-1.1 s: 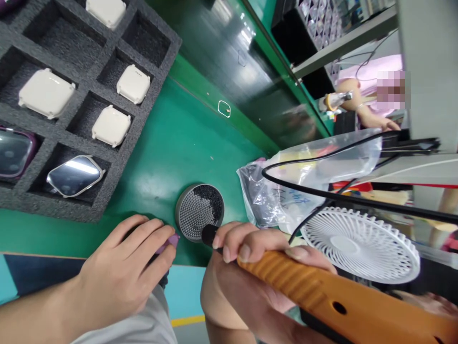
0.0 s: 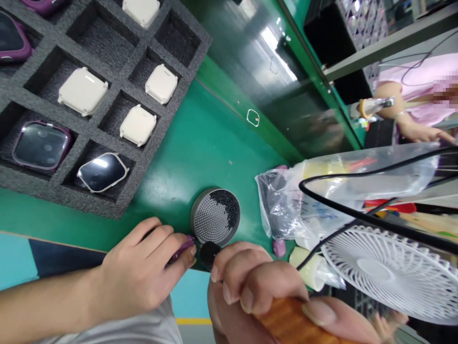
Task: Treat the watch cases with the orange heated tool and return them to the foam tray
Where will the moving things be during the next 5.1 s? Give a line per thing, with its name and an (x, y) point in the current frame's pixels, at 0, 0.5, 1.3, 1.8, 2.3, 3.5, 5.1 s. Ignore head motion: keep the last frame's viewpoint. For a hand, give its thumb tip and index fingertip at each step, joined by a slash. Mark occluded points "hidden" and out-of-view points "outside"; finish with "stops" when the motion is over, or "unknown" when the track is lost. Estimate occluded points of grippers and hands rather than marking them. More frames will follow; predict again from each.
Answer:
orange electric tool with black tip: (283, 315) outside (378, 341) (310, 333) (276, 316) hidden hidden
purple watch case: (182, 247) (179, 246) (179, 248) (182, 245) (182, 245) (90, 5) (96, 36)
left hand: (184, 261)/(192, 251) (184, 257)/(193, 248) (177, 261)/(191, 250) (186, 264)/(193, 250) (182, 261)/(191, 250) outside unknown
right hand: (306, 312)/(291, 318) outside unknown

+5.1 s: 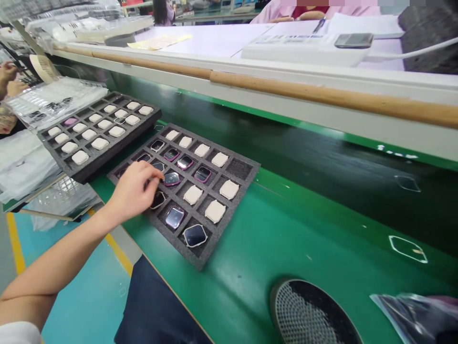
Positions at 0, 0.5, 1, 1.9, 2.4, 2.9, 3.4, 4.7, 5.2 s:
white watch case: (192, 195) (191, 193) (241, 304) (252, 339) (252, 343) outside outside (257, 340) outside
left hand: (157, 179)/(162, 178) (197, 194)/(186, 187) (240, 320)/(260, 310) (239, 343)/outside outside outside outside outside outside

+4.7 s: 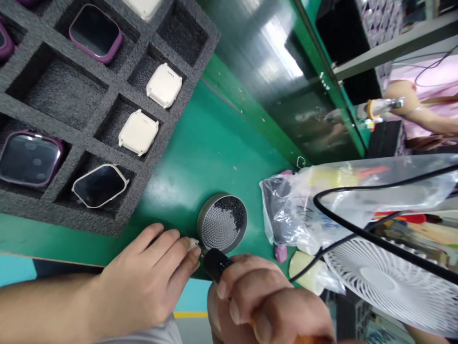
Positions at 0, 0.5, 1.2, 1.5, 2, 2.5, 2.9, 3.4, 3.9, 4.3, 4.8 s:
orange electric tool with black tip: (265, 320) outside outside outside outside outside outside outside outside outside outside
white watch case: (189, 246) (186, 249) (189, 250) (188, 251) (187, 251) (186, 251) (186, 250) (182, 257) (187, 256) stops
left hand: (188, 275)/(198, 252) (187, 266)/(195, 253) (184, 277)/(193, 256) (177, 276)/(195, 257) (191, 277)/(197, 256) (190, 272)/(196, 255) (188, 271)/(195, 255) (188, 278)/(196, 257) (177, 276)/(192, 262) (188, 276)/(197, 259) (185, 272)/(198, 259)
right hand: outside/(259, 340) outside unknown

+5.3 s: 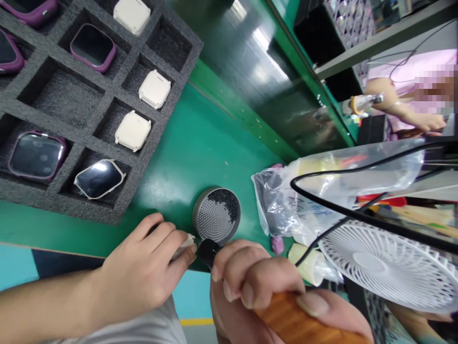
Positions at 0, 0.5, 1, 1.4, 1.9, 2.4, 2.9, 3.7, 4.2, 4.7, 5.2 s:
orange electric tool with black tip: (283, 313) (392, 341) (362, 312) (317, 325) (285, 311) (285, 315) (266, 298) outside outside outside outside
white watch case: (184, 244) (182, 244) (182, 244) (182, 243) (183, 242) (183, 243) (186, 239) (179, 254) (45, 97) (55, 96) (64, 96)
left hand: (185, 258)/(192, 248) (182, 263)/(192, 245) (182, 262)/(192, 247) (185, 262)/(192, 247) (186, 260)/(191, 248) (187, 261)/(189, 249) (185, 261)/(190, 248) (183, 266)/(195, 248) (49, 104)/(71, 51) (121, 120)/(103, 111) (145, 148)/(124, 112)

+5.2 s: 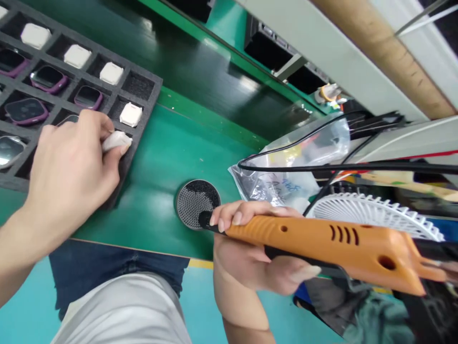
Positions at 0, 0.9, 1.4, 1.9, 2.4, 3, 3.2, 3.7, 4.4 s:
orange electric tool with black tip: (322, 244) (237, 239) (220, 237) (216, 251) (280, 244) (257, 225) (256, 226) (222, 234) (211, 243)
white watch case: (117, 142) (172, 234) (173, 235) stops
left hand: (125, 151)/(110, 132) (166, 245)/(179, 233) (167, 243)/(179, 233) (170, 241)/(177, 234) (169, 245)/(179, 231) (169, 247)/(178, 234) (167, 247)/(180, 234) (174, 247)/(181, 233) (172, 244)/(178, 235)
right hand: (324, 278)/(278, 213) (240, 271)/(243, 205) (260, 244)/(231, 222) (222, 241)/(195, 252) (349, 284)/(264, 216) (290, 255)/(250, 206) (264, 270)/(247, 210) (219, 259)/(225, 211) (223, 235)/(198, 241)

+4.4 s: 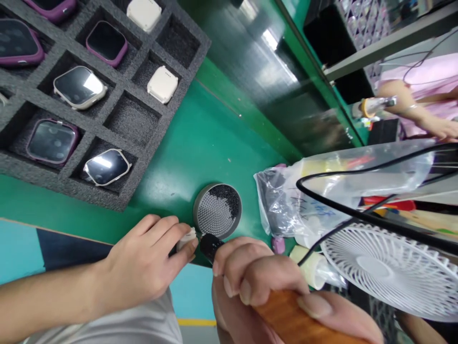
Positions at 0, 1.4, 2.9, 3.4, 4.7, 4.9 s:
orange electric tool with black tip: (283, 312) (331, 334) (382, 318) (354, 318) (287, 298) (284, 294)
left hand: (185, 253)/(192, 244) (184, 251)/(194, 240) (182, 248)/(189, 234) (182, 252)/(192, 241) stops
right hand: (302, 303)/(258, 301) outside/(319, 271) outside/(347, 262) outside/(304, 251) (314, 284)/(262, 284) (322, 284)/(258, 292)

